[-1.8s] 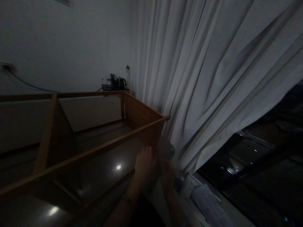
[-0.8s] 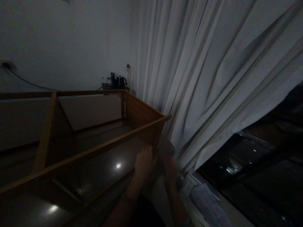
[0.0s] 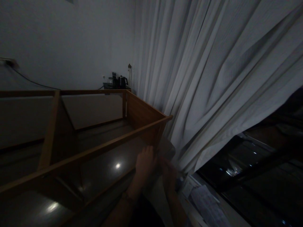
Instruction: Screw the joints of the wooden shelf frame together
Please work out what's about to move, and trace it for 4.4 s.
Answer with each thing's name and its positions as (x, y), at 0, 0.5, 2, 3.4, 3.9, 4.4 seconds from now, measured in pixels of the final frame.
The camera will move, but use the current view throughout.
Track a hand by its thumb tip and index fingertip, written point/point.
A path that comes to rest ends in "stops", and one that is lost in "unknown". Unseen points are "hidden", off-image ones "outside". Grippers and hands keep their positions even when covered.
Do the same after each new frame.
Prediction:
right hand: (162, 161)/(159, 159) (162, 160)/(160, 159) (164, 158)/(164, 158) (161, 160)/(158, 157) (163, 160)/(163, 154) (163, 162)/(161, 159)

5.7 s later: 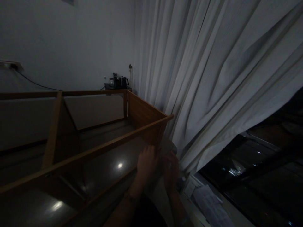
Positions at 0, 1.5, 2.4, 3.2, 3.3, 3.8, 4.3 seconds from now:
right hand: (166, 158)/(167, 155) (165, 158)/(161, 160) (163, 161)/(161, 159) (164, 162)/(163, 158) stops

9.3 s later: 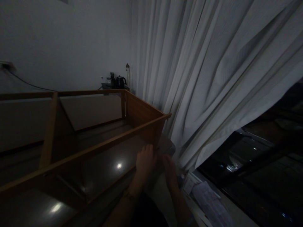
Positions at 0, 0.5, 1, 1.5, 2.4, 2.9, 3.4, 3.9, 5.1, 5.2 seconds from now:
small red-handled screwdriver: (162, 157) (161, 156) (162, 158) (162, 158) (164, 157) (163, 157) (164, 157) (162, 156) (174, 153) (178, 144)
right hand: (163, 156)/(159, 157) (160, 159)/(160, 155) (163, 159)/(161, 157) (163, 158)/(161, 158) (164, 159)/(163, 156) (163, 159)/(163, 157) (165, 156)/(162, 157) (164, 157)/(162, 160) (174, 153)/(170, 152) (179, 145)/(175, 145)

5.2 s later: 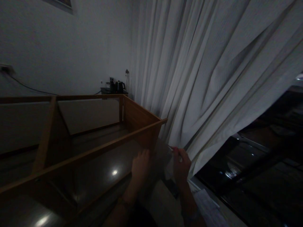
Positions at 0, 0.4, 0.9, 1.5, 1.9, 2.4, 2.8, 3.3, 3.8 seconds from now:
small red-handled screwdriver: (174, 149) (179, 132) (178, 129) (172, 128) (173, 127) (172, 127) (166, 130) (170, 128) (170, 127)
right hand: (175, 150)/(172, 150) (181, 131)/(178, 136) (178, 129)/(177, 132) (172, 129)/(170, 131) (173, 128)/(171, 124) (172, 128)/(170, 125) (168, 130)/(161, 130) (175, 127)/(166, 127) (172, 128)/(166, 127)

